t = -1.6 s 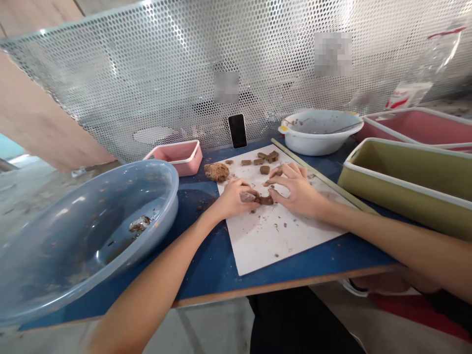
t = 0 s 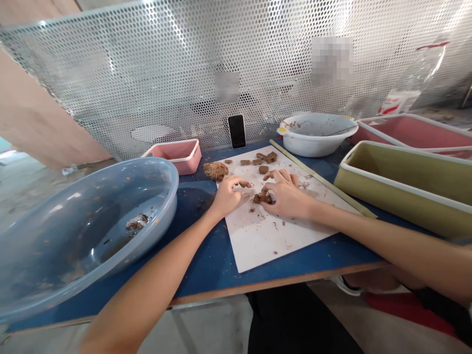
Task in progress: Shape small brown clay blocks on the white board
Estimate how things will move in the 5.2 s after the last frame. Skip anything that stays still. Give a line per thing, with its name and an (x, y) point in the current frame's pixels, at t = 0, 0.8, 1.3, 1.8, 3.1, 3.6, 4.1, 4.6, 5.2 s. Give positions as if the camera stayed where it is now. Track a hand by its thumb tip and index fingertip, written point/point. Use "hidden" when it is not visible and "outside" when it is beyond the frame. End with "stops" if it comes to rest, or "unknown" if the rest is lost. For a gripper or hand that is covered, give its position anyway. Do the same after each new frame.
elongated brown clay piece: (263, 198) (263, 200) (265, 204) (265, 202) (259, 185) (263, 185) (262, 186) (259, 185) (262, 194)
left hand: (242, 193)/(250, 190) (237, 198)/(251, 193) (238, 197)/(251, 193) (238, 196)/(252, 192) (271, 190)/(262, 181) (267, 188)/(258, 182) (263, 186)/(255, 180) (263, 188)/(254, 178) (259, 198)/(266, 187)
right hand: (263, 201)/(265, 201) (263, 207)/(267, 203) (265, 209)/(269, 205) (266, 207)/(269, 203) (262, 186)/(266, 187) (263, 181)/(266, 188) (267, 182)/(264, 185) (274, 174)/(269, 176) (280, 168)/(275, 169)

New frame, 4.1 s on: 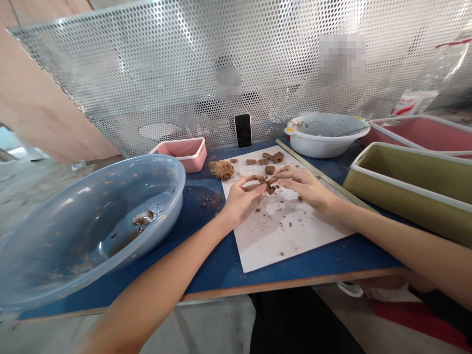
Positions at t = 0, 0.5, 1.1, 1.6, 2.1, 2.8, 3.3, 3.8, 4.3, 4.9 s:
elongated brown clay piece: (268, 186) (266, 185) (268, 193) (267, 190) (270, 186) (275, 188) (274, 188) (275, 190) (277, 191) (278, 194)
left hand: (270, 186)/(261, 180) (270, 188)/(260, 177) (265, 198)/(273, 187) (265, 196)/(271, 185) (274, 192)/(265, 176) (283, 190)/(277, 179) (279, 183)/(275, 181) (281, 185)/(276, 184) (284, 187)/(279, 189) (284, 189)/(279, 190)
right hand: (274, 182)/(270, 185) (282, 173)/(276, 176) (288, 167)/(282, 169) (279, 179)/(277, 177) (276, 189)/(277, 181) (280, 183)/(278, 181) (280, 184)/(278, 182) (280, 184)/(276, 182) (280, 185)/(276, 186) (281, 185)/(278, 188)

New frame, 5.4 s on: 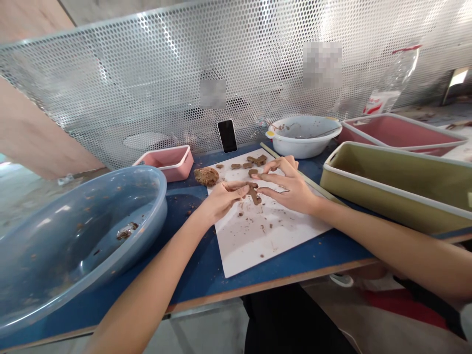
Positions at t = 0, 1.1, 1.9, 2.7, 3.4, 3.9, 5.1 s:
elongated brown clay piece: (254, 194) (254, 193) (250, 188) (250, 186) (250, 186) (249, 185) (255, 185)
left hand: (253, 189)/(254, 187) (253, 188)/(252, 191) (250, 182)/(248, 183) (245, 181)/(247, 180) (246, 180)/(247, 180) (245, 180)/(246, 181) (255, 186)/(252, 182)
right hand: (258, 187)/(253, 181) (257, 183)/(256, 185) (258, 188)/(257, 184) (259, 190)/(258, 188) (260, 189)/(257, 188) (259, 188)/(258, 187) (248, 197)/(255, 196)

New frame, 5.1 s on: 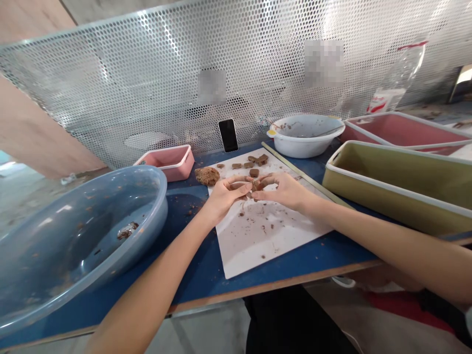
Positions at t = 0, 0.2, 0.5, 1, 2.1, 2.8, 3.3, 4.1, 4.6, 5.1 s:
elongated brown clay piece: (256, 185) (256, 185) (257, 184) (255, 184) (257, 180) (258, 182) (258, 188) (256, 201) stops
left hand: (256, 186)/(253, 182) (258, 188)/(253, 182) (258, 187)/(253, 177) (259, 185)/(253, 174) (262, 193)/(244, 166) (258, 191)/(239, 162) (255, 198)/(246, 162) (253, 209)/(260, 180) (252, 209)/(260, 183) (252, 210)/(258, 185)
right hand: (248, 197)/(256, 196) (248, 197)/(255, 196) (250, 195)/(252, 194) (249, 193)/(252, 191) (252, 183)/(259, 187) (252, 188)/(259, 187) (253, 197)/(257, 190) (255, 208)/(256, 201) (255, 212)/(257, 202) (259, 206)/(260, 202)

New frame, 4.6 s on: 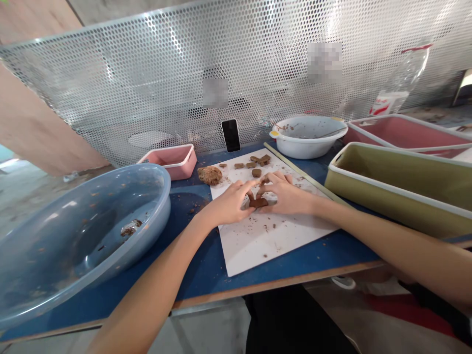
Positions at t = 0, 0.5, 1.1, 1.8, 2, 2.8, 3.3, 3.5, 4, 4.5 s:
left hand: (254, 209)/(262, 183) (254, 209)/(260, 185) (254, 208)/(260, 186) (254, 208)/(262, 185) (255, 208)/(262, 185) (253, 207)/(259, 185) (254, 208)/(259, 186) (253, 198)/(255, 183) (243, 189)/(251, 181) (248, 199)/(256, 191)
right hand: (257, 211)/(259, 202) (261, 206)/(262, 201) (260, 205)/(262, 202) (260, 205)/(263, 202) (260, 206)/(264, 202) (263, 203)/(264, 200) (262, 200)/(265, 199) (259, 204)/(262, 199) stops

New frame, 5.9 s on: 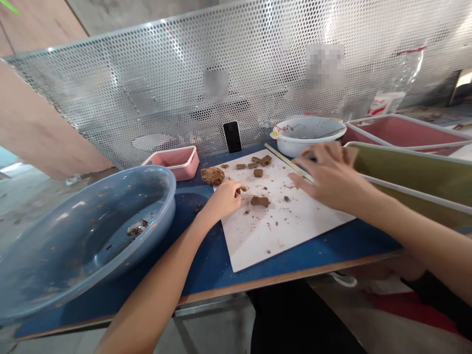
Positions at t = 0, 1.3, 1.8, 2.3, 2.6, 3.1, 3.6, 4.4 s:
left hand: (237, 194)/(247, 193) (242, 209)/(252, 207) (243, 209)/(251, 213) (241, 210)/(247, 215) (241, 208)/(251, 213) (248, 205)/(253, 208) (266, 207)/(255, 209) (267, 207)/(252, 210)
right hand: (288, 176)/(292, 167) (267, 204)/(268, 202) (267, 204)/(268, 204) (265, 204)/(267, 205) (265, 204)/(267, 205) (265, 199)/(268, 201) (257, 199)/(268, 203) (254, 200)/(274, 201)

